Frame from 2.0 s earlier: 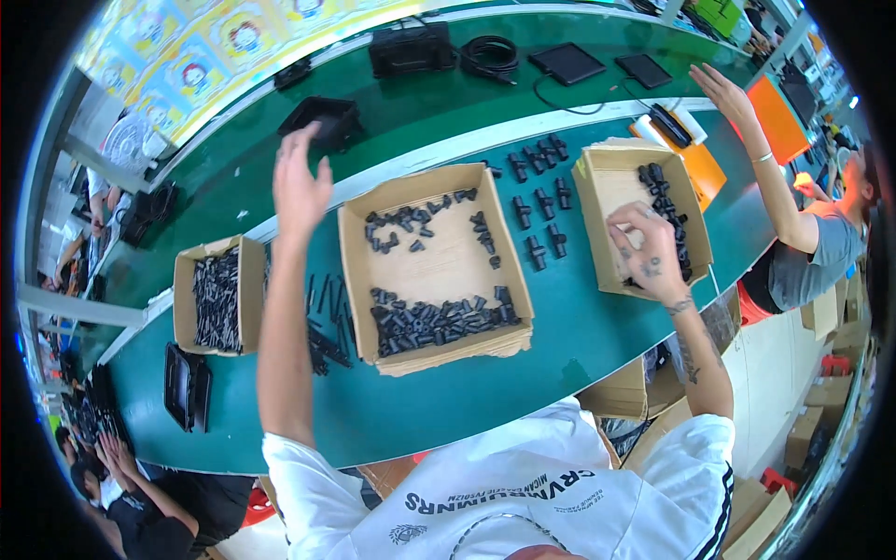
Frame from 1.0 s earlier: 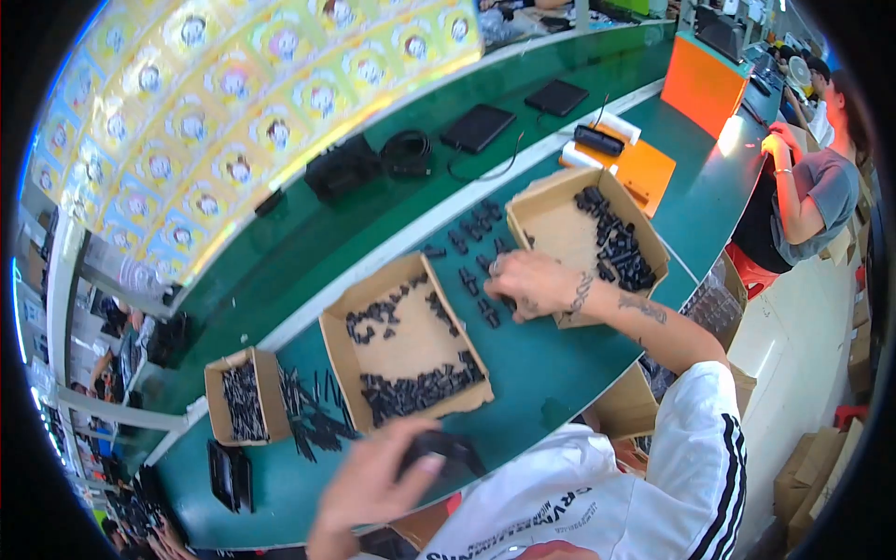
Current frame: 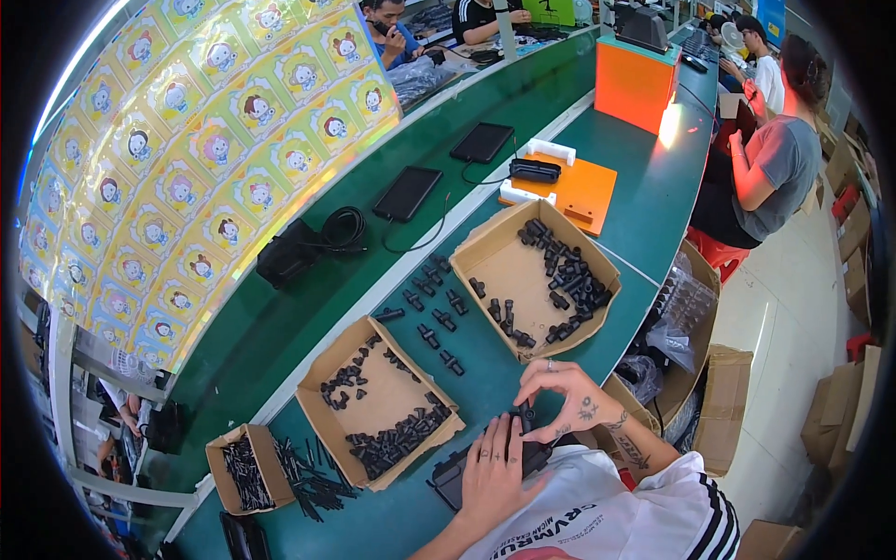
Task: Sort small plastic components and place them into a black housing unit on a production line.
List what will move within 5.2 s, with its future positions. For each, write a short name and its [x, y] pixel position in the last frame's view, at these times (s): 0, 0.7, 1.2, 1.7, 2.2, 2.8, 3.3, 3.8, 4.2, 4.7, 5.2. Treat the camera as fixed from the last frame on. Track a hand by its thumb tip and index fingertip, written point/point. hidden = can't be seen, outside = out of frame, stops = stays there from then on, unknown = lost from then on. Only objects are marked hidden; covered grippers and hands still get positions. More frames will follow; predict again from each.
black plastic housing with green logo: [479, 468] [456, 458] [456, 458] [456, 458] [456, 458] [456, 458] [456, 458] [464, 461] stops
black T-shaped plastic connector: [525, 416] [528, 454] [503, 464] [502, 463] [506, 450] [506, 453] [530, 438] [520, 421] stops
left hand: [545, 464]/[516, 420] [493, 448]/[511, 437] [478, 440]/[499, 455] [481, 440]/[496, 453] [483, 429]/[494, 448] [480, 429]/[500, 441] [496, 449]/[500, 446] [530, 458]/[488, 411] [528, 455]/[491, 410] [515, 454]/[490, 413] [528, 460]/[492, 412]
right hand: [528, 437]/[521, 405] [538, 470]/[523, 440] [518, 490]/[507, 465] [520, 482]/[508, 466] [530, 472]/[508, 456] [522, 478]/[507, 437] [543, 462]/[530, 432] [546, 439]/[519, 418] [547, 436]/[522, 418] [544, 438]/[529, 416] [541, 432]/[530, 420]

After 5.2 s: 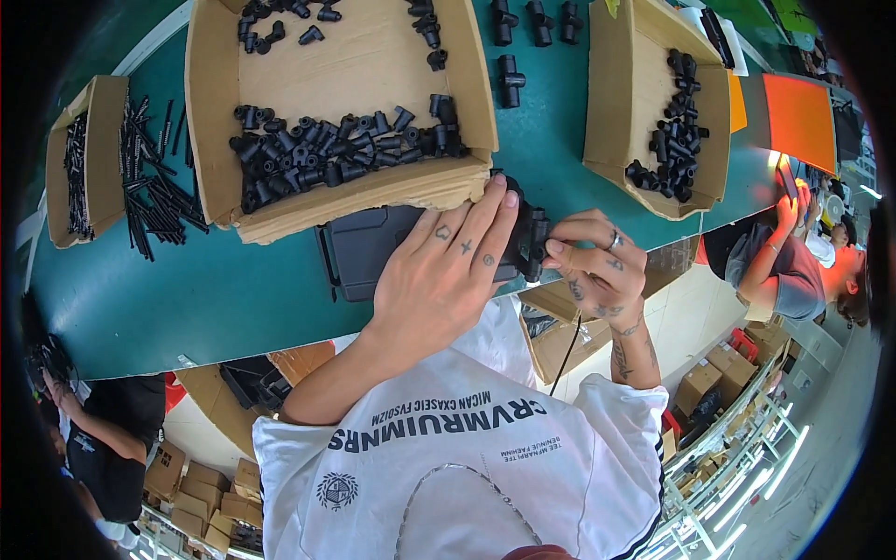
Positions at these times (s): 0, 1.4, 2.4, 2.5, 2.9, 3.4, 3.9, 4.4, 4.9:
black plastic housing with green logo: [417, 244] [414, 232] [423, 232] [419, 232] [432, 320] hidden hidden hidden hidden
black T-shaped plastic connector: [535, 244] hidden [527, 230] [529, 219] [589, 350] outside hidden hidden hidden
left hand: [486, 280]/[512, 197] [479, 269]/[502, 213] [492, 270]/[509, 214] [491, 269]/[510, 215] [532, 366]/[560, 329] [446, 206]/[441, 136] [453, 237]/[463, 180] [418, 211]/[431, 146] [397, 166]/[413, 142]
right hand: [540, 267]/[550, 248] [517, 265]/[519, 203] [536, 267]/[520, 234] [541, 259]/[529, 229] [554, 379]/[590, 274] unknown

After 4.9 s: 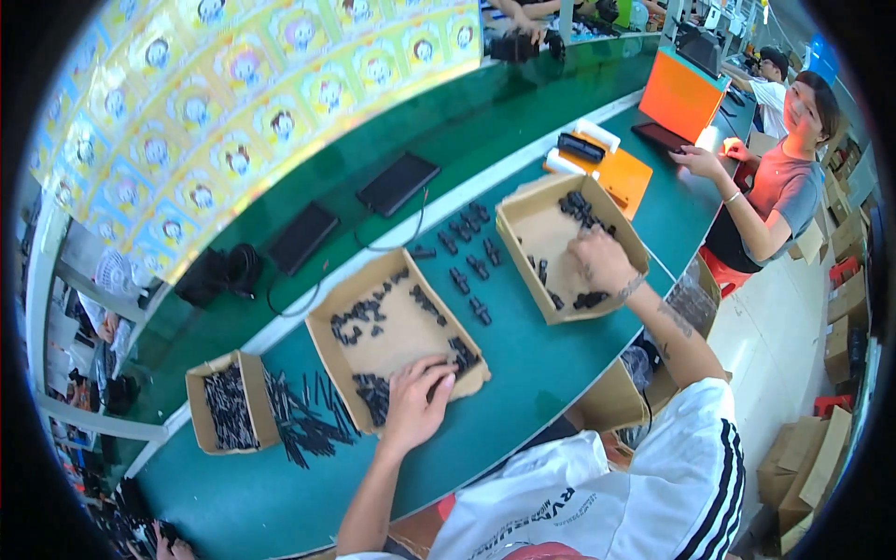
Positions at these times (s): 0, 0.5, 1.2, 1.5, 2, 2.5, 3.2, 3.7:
black T-shaped plastic connector: hidden [552, 251] [350, 318] [358, 306] [366, 267] [359, 266] [345, 265] [343, 269]
small black plastic end piece: hidden hidden hidden hidden hidden [335, 311] [321, 290] [316, 300]
left hand: [449, 382]/[452, 367] [438, 382]/[441, 368] [438, 386]/[438, 372] [424, 384]/[421, 373] [401, 367]/[403, 332] [352, 322]/[335, 300] [326, 300]/[309, 289] [320, 309]/[302, 301]
right hand: [585, 266]/[575, 253] [542, 267]/[537, 247] [363, 314]/[347, 313] [359, 320]/[356, 312] [367, 269]/[363, 267] [363, 267]/[355, 261] [352, 264]/[345, 256] [351, 264]/[342, 258]

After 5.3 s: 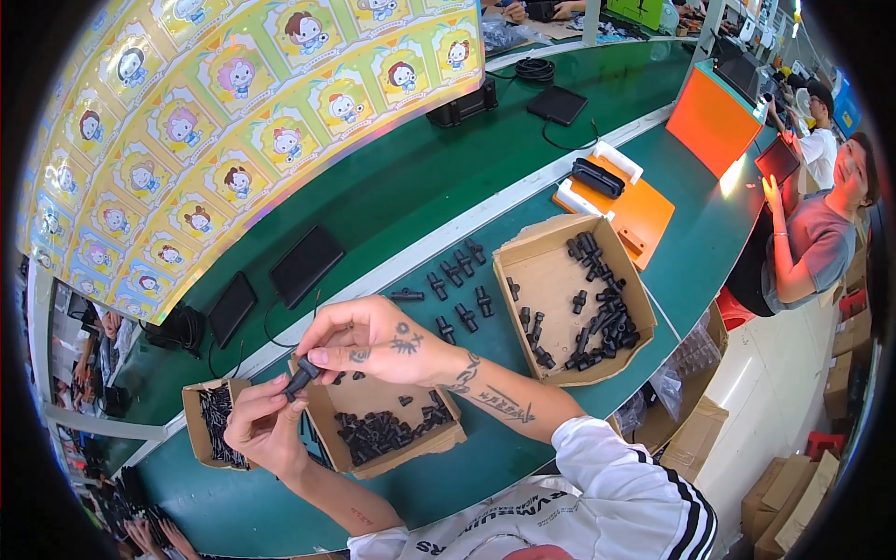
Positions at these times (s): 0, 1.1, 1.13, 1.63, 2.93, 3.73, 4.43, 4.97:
black T-shaped plastic connector: [309, 367] [325, 344] [325, 343] [293, 344] [297, 364] [312, 352] [338, 379] [457, 449]
small black plastic end piece: [295, 385] [315, 352] [315, 351] [281, 352] [282, 372] [299, 358] [319, 373] [452, 431]
left hand: [303, 399]/[277, 396] [318, 362]/[302, 344] [318, 361]/[302, 344] [269, 365]/[255, 349] [278, 377]/[269, 368] [295, 364]/[284, 352] [316, 380]/[303, 356] [438, 416]/[450, 413]
right hand: [312, 359]/[304, 355] [334, 340]/[322, 325] [334, 340]/[322, 324] [334, 351]/[329, 346] [323, 367]/[317, 344] [327, 369]/[323, 351] [366, 396]/[325, 362] [466, 480]/[447, 455]

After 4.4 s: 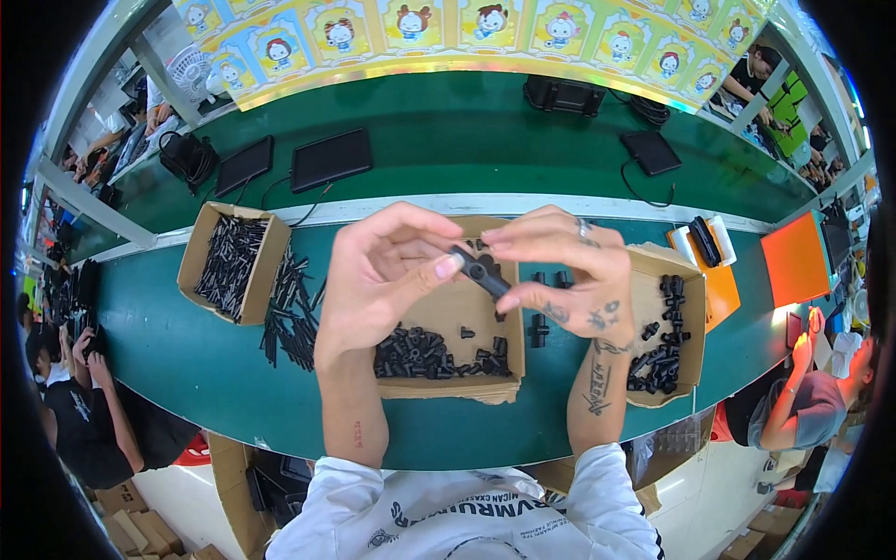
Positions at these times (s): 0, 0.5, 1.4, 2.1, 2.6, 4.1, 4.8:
black plastic housing with green logo: hidden [417, 124] [417, 124] [410, 113] [398, 205] [511, 439] [526, 456]
black T-shaped plastic connector: [484, 274] [567, 406] [530, 423] [527, 414] [540, 425] [569, 439] [560, 447]
small black plastic end piece: [463, 258] [576, 385] [536, 408] hidden hidden hidden hidden
left hand: [454, 263]/[449, 230] [577, 363]/[575, 366] [532, 372]/[537, 398] [377, 144]/[364, 132] [325, 230]/[300, 211] [498, 462]/[522, 408] [500, 470]/[520, 421]
right hand: [498, 309]/[495, 249] [540, 443]/[566, 408] [521, 446]/[532, 424] [520, 427]/[534, 398] [531, 436]/[553, 410] [572, 460]/[576, 434] [564, 468]/[566, 444]

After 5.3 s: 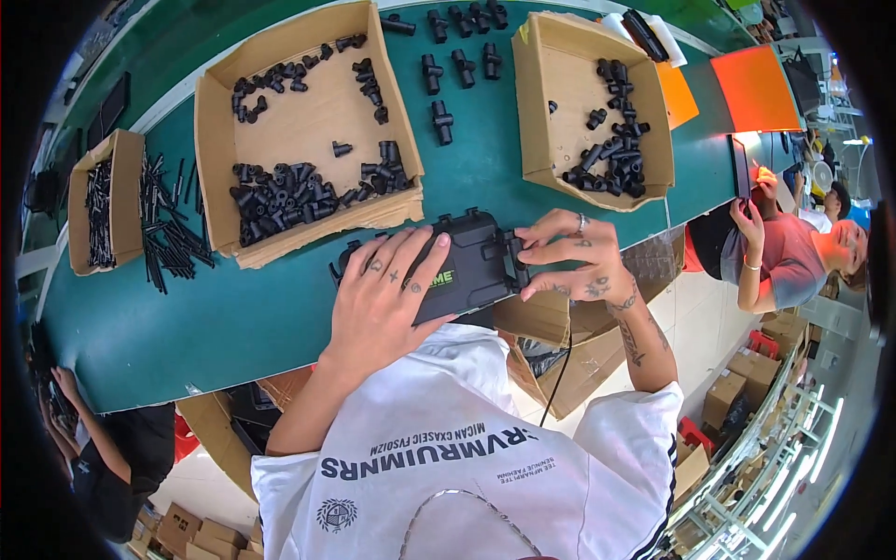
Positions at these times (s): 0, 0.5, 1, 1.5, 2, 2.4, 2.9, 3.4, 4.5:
black plastic housing with green logo: [431, 269] [446, 262] [441, 270] [432, 268] [447, 270] [428, 319] outside hidden hidden
black T-shaped plastic connector: [518, 265] [512, 261] [513, 265] [505, 261] [509, 263] [525, 300] [525, 8] hidden hidden
left hand: [442, 315]/[445, 238] [443, 318]/[446, 240] [444, 314]/[442, 238] [447, 317]/[444, 244] [449, 318]/[446, 249] [447, 353]/[445, 269] [459, 299]/[471, 282] [504, 318]/[504, 303] [372, 176]/[375, 156]
right hand: [529, 300]/[524, 258] [536, 296]/[521, 260] [519, 292]/[510, 263] [514, 284]/[508, 269] [506, 283]/[503, 270] [515, 345]/[510, 260] [471, 47]/outside outside [584, 73]/[584, 60]

